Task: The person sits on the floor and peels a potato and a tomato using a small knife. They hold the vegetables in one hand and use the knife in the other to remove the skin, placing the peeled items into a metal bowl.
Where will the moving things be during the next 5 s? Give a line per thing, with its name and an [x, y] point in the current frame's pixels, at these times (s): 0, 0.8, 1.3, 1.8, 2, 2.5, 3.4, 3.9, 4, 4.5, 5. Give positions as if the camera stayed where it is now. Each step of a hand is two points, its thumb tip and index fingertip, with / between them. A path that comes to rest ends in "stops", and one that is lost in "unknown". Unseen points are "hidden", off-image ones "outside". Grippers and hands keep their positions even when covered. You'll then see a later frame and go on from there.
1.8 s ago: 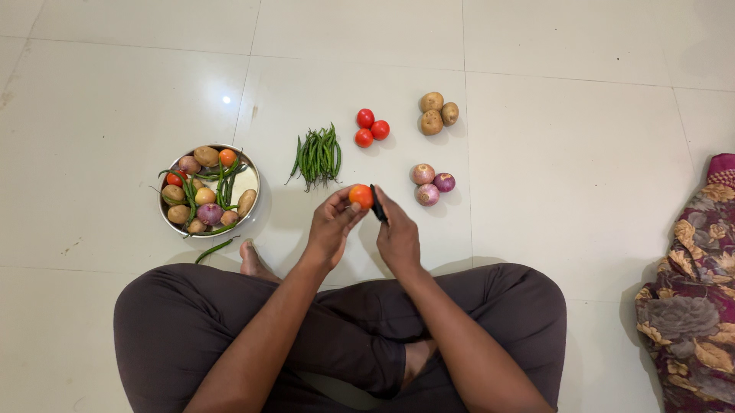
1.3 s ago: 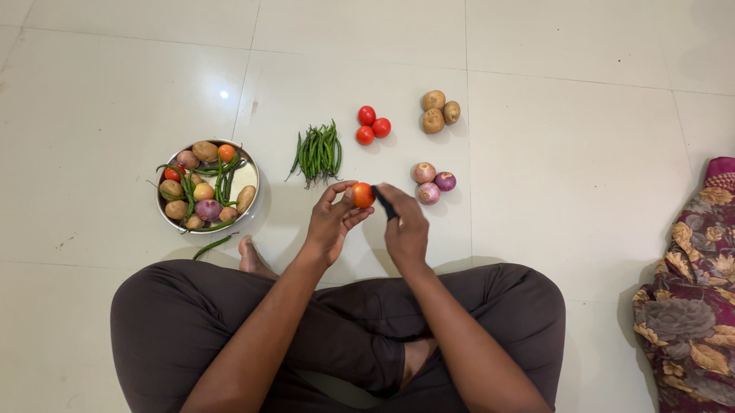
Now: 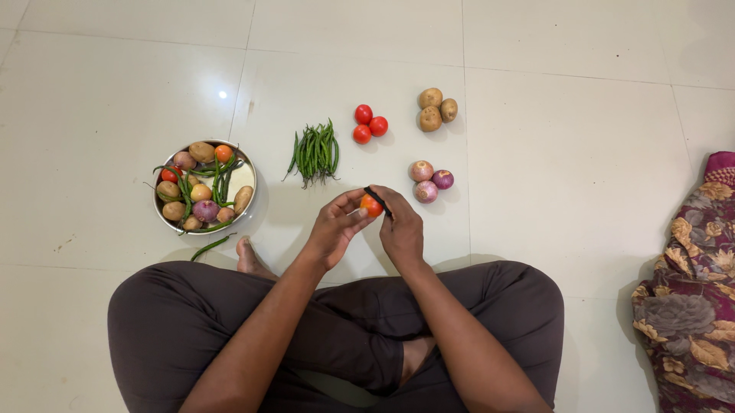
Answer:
orange-red tomato: [371, 205] [368, 204] [372, 213] [365, 202] [373, 209] [359, 194] [358, 194] [357, 195] [355, 198] [351, 204] [354, 208]
small black cloth: [378, 201] [380, 200] [370, 205] [373, 204] [375, 200] [382, 207] [370, 206] [366, 204] [365, 203] [367, 213] [367, 220]
left hand: [364, 210]/[367, 193] [362, 207]/[363, 194] [373, 219]/[369, 203] [364, 212]/[364, 192] [372, 222]/[370, 200] [360, 208]/[351, 184] [355, 202]/[354, 184] [361, 206]/[354, 191] [361, 200]/[354, 194] [363, 202]/[356, 199] [370, 210]/[358, 204]
right hand: [390, 214]/[375, 185] [391, 214]/[377, 185] [387, 215]/[370, 193] [387, 217]/[372, 191] [390, 213]/[373, 187] [395, 218]/[379, 190] [384, 217]/[370, 190] [380, 216]/[368, 189] [375, 214]/[370, 184] [534, 198]/[560, 160] [468, 158]/[466, 125]

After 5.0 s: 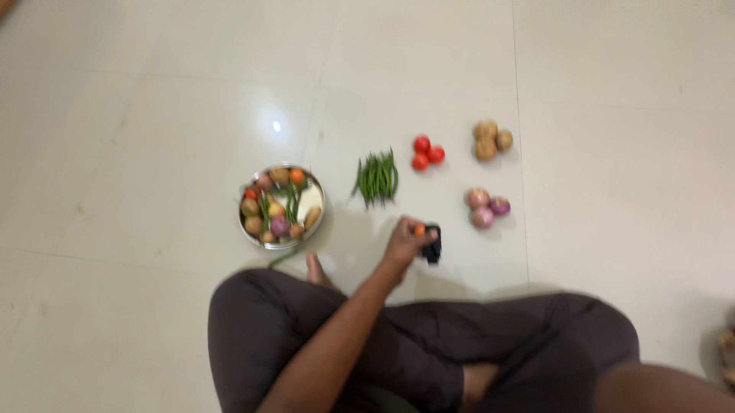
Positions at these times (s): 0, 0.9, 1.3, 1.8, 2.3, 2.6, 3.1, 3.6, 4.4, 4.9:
orange-red tomato: [419, 231] [420, 227] [408, 217] [427, 214] [426, 209] [432, 213] [421, 209] [423, 215] [427, 213] [431, 217]
small black cloth: [432, 243] [432, 240] [425, 224] [440, 213] [438, 213] [446, 215] [432, 208] [434, 209] [439, 213] [443, 212]
left hand: [436, 234]/[423, 227] [434, 231]/[424, 225] [423, 213]/[421, 213] [418, 212]/[432, 200] [427, 216]/[424, 198] [434, 223]/[430, 200] [432, 220]/[423, 197] [435, 224]/[423, 203] [436, 226]/[425, 204] [437, 230]/[431, 203]
right hand: [562, 185]/[563, 156] [525, 209]/[520, 191] [456, 230]/[455, 212] [441, 229]/[440, 201] [447, 225]/[438, 202] [454, 225]/[447, 201] [446, 228]/[433, 208] [445, 228]/[434, 207] [448, 226]/[440, 204] [453, 226]/[442, 200]

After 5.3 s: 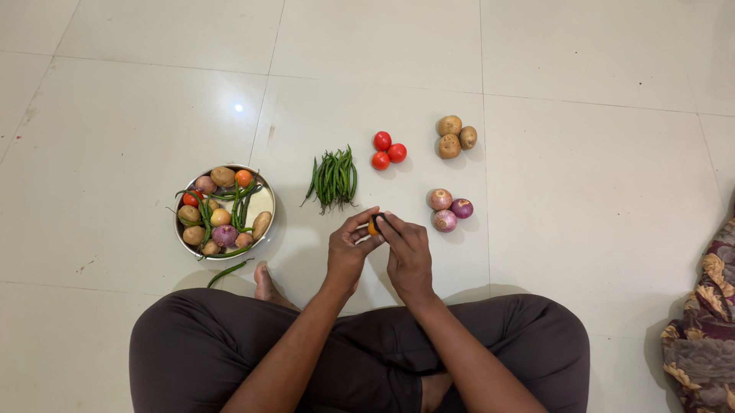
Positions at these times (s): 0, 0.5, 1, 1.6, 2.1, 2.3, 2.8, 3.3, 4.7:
small black cloth: [379, 221] [381, 224] [402, 228] [383, 229] [382, 230] [393, 225] [376, 232] [393, 229] [375, 233]

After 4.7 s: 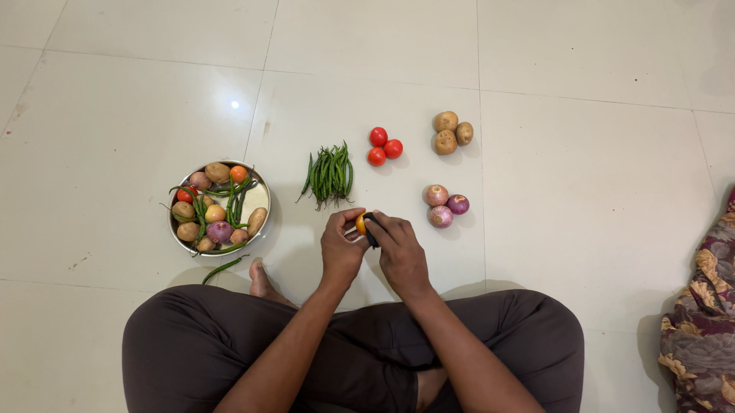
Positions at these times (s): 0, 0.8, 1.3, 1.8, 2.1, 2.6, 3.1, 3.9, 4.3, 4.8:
orange-red tomato: [362, 224] [365, 216] [366, 219] [373, 225] [363, 221] [372, 217] [378, 220] [375, 225] [365, 215] [370, 217]
small black cloth: [371, 228] [379, 223] [383, 225] [385, 225] [373, 227] [389, 224] [394, 222] [386, 224] [381, 231] [384, 224]
left hand: [375, 233]/[359, 210] [372, 228]/[363, 206] [376, 230]/[368, 205] [382, 240]/[370, 205] [377, 236]/[361, 201] [377, 231]/[369, 204] [381, 236]/[378, 205] [380, 239]/[369, 205] stops
right hand: [386, 242]/[370, 220] [391, 236]/[379, 210] [390, 237]/[378, 210] [394, 235]/[379, 208] [388, 238]/[371, 216] [392, 234]/[386, 203] [396, 232]/[389, 203] [395, 233]/[380, 207] [393, 240]/[377, 210] [393, 235]/[382, 204]

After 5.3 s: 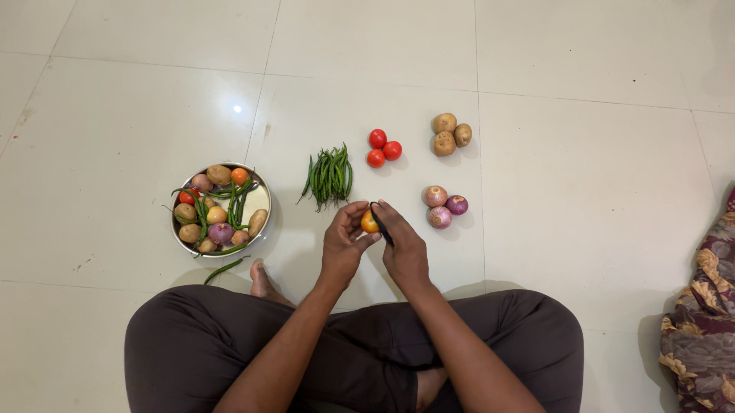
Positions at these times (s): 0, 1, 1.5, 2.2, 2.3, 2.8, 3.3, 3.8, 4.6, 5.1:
orange-red tomato: [370, 221] [363, 216] [354, 235] [360, 236] [360, 237] [371, 228] [373, 226] [379, 227] stops
small black cloth: [381, 224] [377, 229] [392, 217] [397, 222] [391, 225] [400, 218] [380, 220] [386, 218] [398, 222] [398, 223]
left hand: [379, 236]/[368, 204] [370, 226]/[367, 203] [361, 217]/[363, 217] [379, 228]/[373, 225] [377, 226]/[375, 227] [364, 226]/[372, 211] [381, 237]/[375, 211] stops
right hand: [391, 236]/[376, 206] [390, 239]/[378, 208] [395, 227]/[389, 206] [395, 217]/[396, 216] [390, 221]/[387, 219] [397, 218]/[391, 212] [392, 232]/[381, 217] [398, 225]/[387, 213] stops

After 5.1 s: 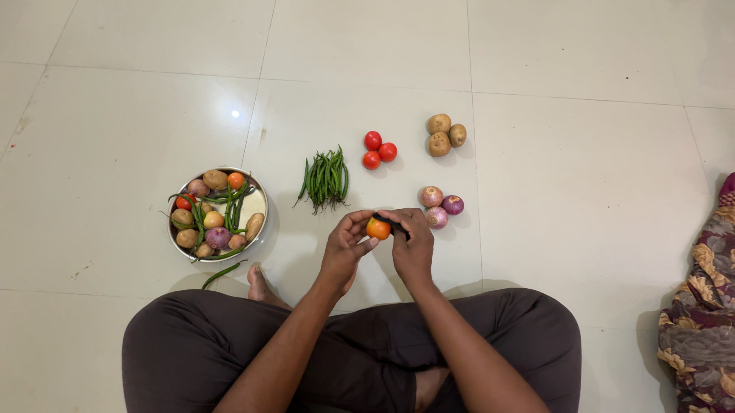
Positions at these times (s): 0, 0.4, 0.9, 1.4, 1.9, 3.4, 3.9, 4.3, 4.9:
small black cloth: [394, 225] [390, 227] [384, 223] [388, 223] [396, 218] [381, 226] stops
right hand: [396, 228]/[383, 210] [395, 234]/[383, 211] [392, 227]/[380, 213] [389, 233]/[376, 219] [399, 222]/[391, 204] [385, 235]/[370, 223] [390, 230]/[376, 218] [394, 228]/[377, 217] [384, 237]/[370, 227]

